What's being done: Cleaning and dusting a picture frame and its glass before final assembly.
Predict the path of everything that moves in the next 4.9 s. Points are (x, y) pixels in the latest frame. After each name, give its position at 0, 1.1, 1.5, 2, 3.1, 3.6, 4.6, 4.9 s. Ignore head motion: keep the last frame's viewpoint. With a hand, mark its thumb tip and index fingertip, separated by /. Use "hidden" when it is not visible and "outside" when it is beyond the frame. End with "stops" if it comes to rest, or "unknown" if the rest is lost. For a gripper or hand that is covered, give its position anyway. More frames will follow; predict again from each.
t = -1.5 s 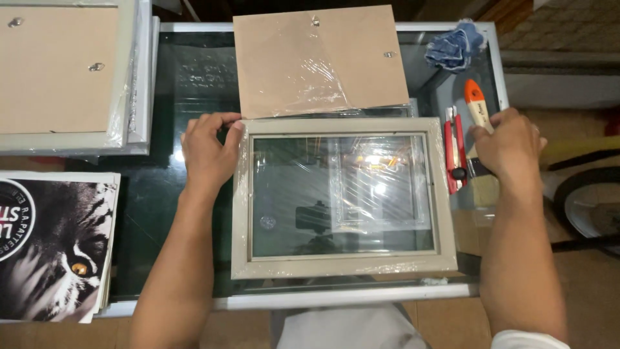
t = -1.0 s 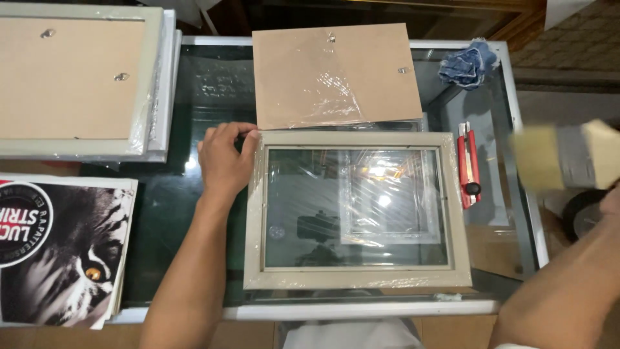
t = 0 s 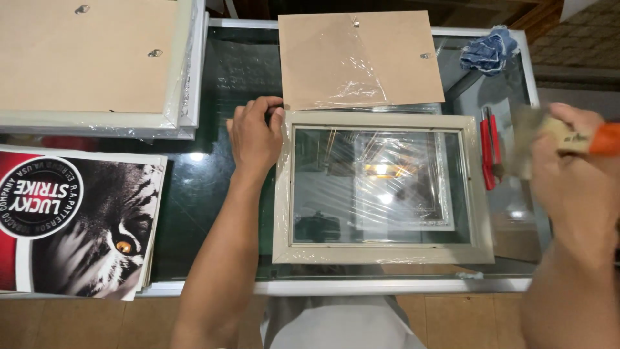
wide paintbrush with orange-tipped wooden handle: (557, 139) (348, 126) (322, 291) (363, 259) (432, 128) (483, 126) (341, 153) (337, 143)
left hand: (279, 113)/(279, 105) (253, 154)/(263, 140) (177, 294)/(155, 248) (286, 116)/(281, 102) (283, 122)/(283, 108) (283, 120)/(283, 109) (356, 154)/(349, 137) (350, 150)/(349, 126)
right hand: (549, 136)/(560, 111) (339, 147)/(331, 128) (346, 306)/(321, 303) (372, 286)/(358, 281) (417, 145)/(408, 130) (467, 140)/(461, 119) (460, 121)/(466, 99) (435, 127)/(437, 112)

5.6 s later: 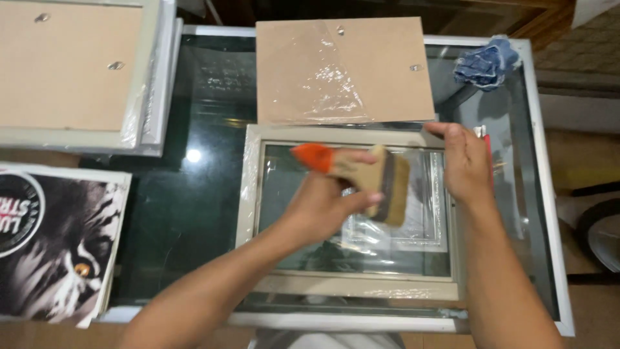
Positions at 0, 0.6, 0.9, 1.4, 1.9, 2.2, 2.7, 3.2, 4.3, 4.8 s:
wide paintbrush with orange-tipped wooden handle: (356, 173) (274, 143) (189, 136) (325, 187) (316, 199) (297, 191) (261, 215) (210, 131) (358, 205) (370, 208)
left hand: (377, 202)/(373, 155) (284, 168)/(291, 130) (223, 141)/(212, 119) (341, 205)/(348, 186) (326, 215)/(340, 196) (302, 203)/(314, 188) (267, 233)/(280, 218) (228, 127)/(215, 118) (357, 206)/(360, 193) (368, 217)/(370, 196)
right hand: (456, 127)/(426, 127) (451, 129)/(433, 127) (443, 128)/(430, 127) (446, 125)/(430, 124) (443, 128)/(428, 126) stops

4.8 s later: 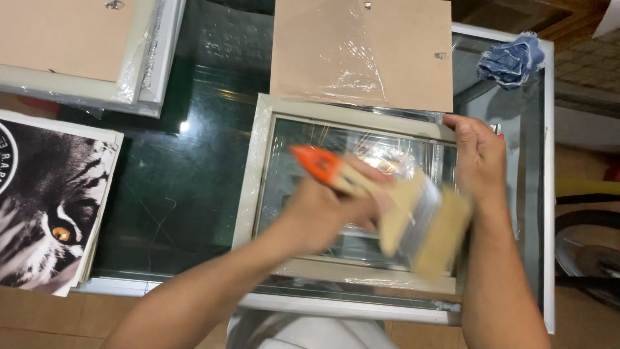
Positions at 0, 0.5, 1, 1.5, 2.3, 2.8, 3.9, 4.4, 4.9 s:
wide paintbrush with orange-tipped wooden handle: (383, 199) (298, 121) (398, 213) (470, 198) (411, 210) (451, 213) (483, 162) (481, 197) (485, 263)
left hand: (380, 208)/(383, 186) (315, 124)/(305, 106) (388, 237)/(389, 173) (275, 95)/(268, 92) (276, 98)/(269, 98) (275, 97)/(268, 98) (274, 103)/(274, 79) stops
right hand: (461, 125)/(446, 121) (456, 131)/(448, 122) (385, 241)/(385, 162) (438, 217)/(431, 179) (395, 226)/(377, 200) (428, 236)/(404, 210) (462, 165)/(468, 136) (461, 212)/(455, 189) (467, 285)/(434, 266)

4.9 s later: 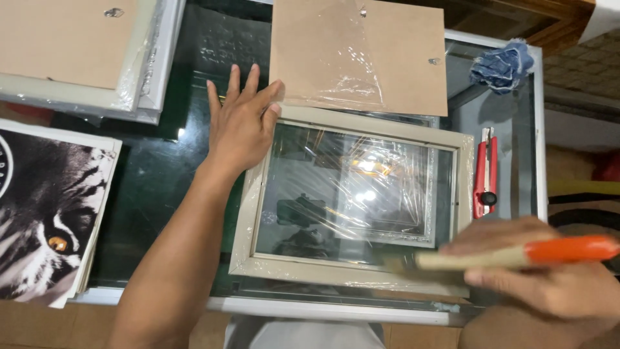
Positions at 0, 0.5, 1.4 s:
wide paintbrush with orange-tipped wooden handle: (489, 258) (436, 264) (393, 192)
right hand: (472, 280)/(439, 263) (416, 281)/(402, 274) (374, 203)/(372, 176)

